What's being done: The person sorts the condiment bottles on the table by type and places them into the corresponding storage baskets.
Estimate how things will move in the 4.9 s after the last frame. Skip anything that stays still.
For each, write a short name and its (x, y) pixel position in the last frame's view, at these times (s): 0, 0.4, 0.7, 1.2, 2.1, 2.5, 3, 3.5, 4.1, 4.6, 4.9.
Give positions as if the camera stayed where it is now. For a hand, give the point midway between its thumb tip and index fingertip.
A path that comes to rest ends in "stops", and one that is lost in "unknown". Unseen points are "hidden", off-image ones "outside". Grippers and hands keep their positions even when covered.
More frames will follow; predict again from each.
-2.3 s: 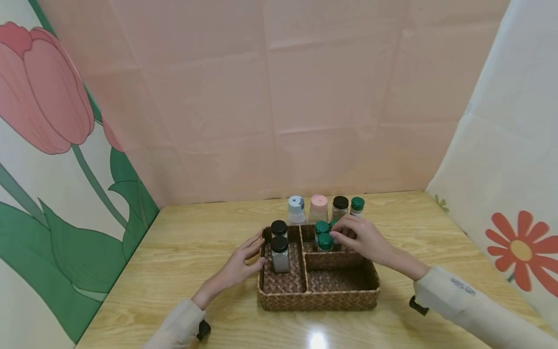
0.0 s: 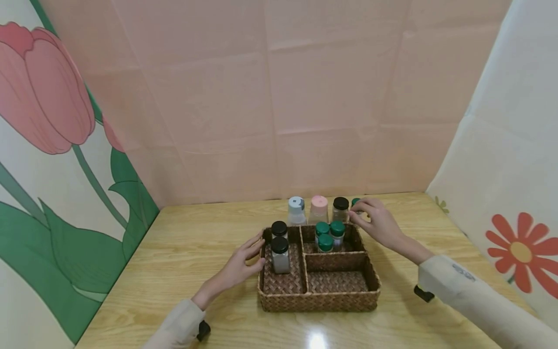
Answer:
right hand: (364, 215) (367, 211) (368, 206) (368, 201) (370, 201) (370, 203) (371, 202) (374, 201) stops

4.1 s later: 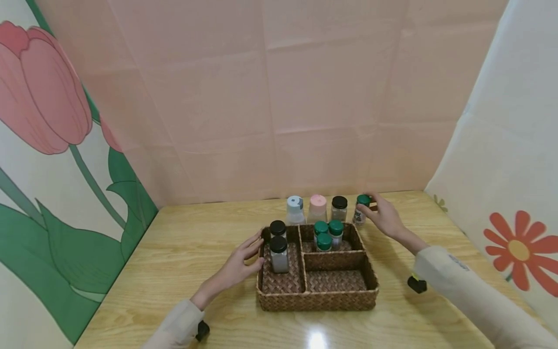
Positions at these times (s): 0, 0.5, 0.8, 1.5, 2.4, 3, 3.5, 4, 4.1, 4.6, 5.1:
small green-capped spice bottle: (361, 210) (361, 210) (361, 211) (367, 210) (363, 209) (357, 216) (352, 225) (349, 230) (349, 230) (346, 235) (343, 237)
right hand: (374, 200) (375, 200) (375, 200) (381, 200) (377, 199) (371, 206) (366, 215) (363, 219) (362, 220) (358, 227) (355, 231)

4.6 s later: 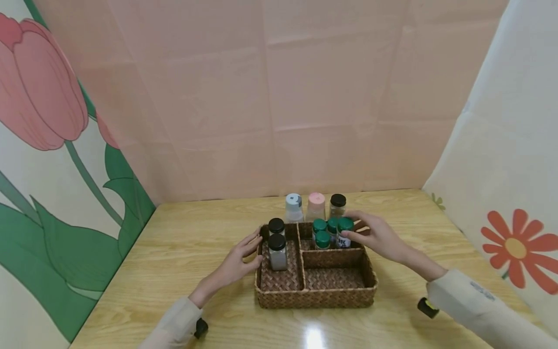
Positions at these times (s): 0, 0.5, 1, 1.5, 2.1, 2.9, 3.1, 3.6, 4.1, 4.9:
right hand: (357, 225) (354, 230) (352, 234) (350, 237) (349, 237) (351, 239) (351, 239) (353, 238) (353, 235) (356, 224)

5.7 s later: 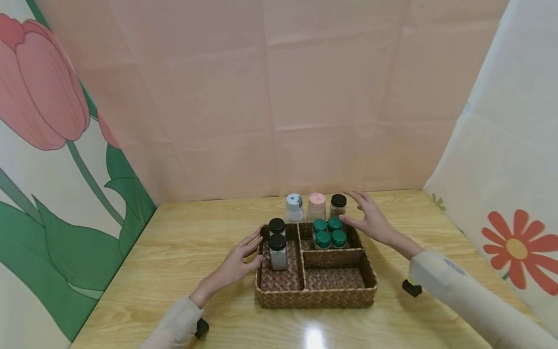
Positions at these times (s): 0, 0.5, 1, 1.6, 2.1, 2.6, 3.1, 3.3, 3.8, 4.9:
black-lidded glass spice jar: (337, 207) (337, 207) (337, 207) (338, 208) (338, 208) (341, 206) (349, 201) (352, 197) (357, 192) (347, 196)
right hand: (356, 203) (356, 198) (354, 199) (351, 204) (351, 205) (357, 201) (366, 192) (370, 188) (374, 183) (364, 189)

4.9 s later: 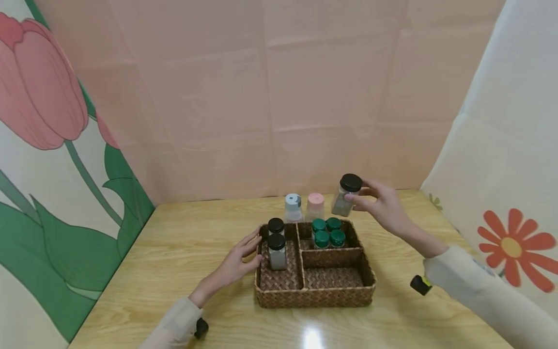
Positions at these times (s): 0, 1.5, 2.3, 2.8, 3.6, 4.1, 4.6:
black-lidded glass spice jar: (346, 195) (314, 239) (304, 253) (293, 257) (283, 269) (280, 273) (279, 272)
right hand: (363, 188) (329, 235) (318, 247) (306, 251) (294, 265) (291, 270) (291, 269)

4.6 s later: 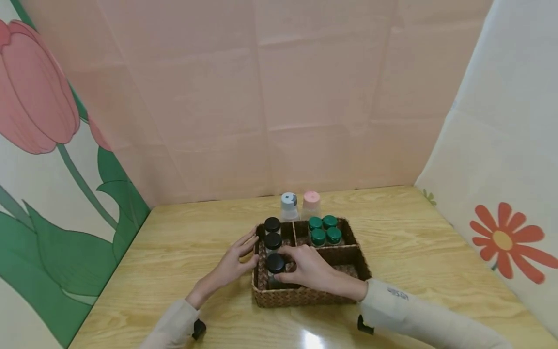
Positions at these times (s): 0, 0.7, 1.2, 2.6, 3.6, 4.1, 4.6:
right hand: (288, 268) (289, 266) (292, 264) (303, 265) (320, 250) (329, 238) (335, 223)

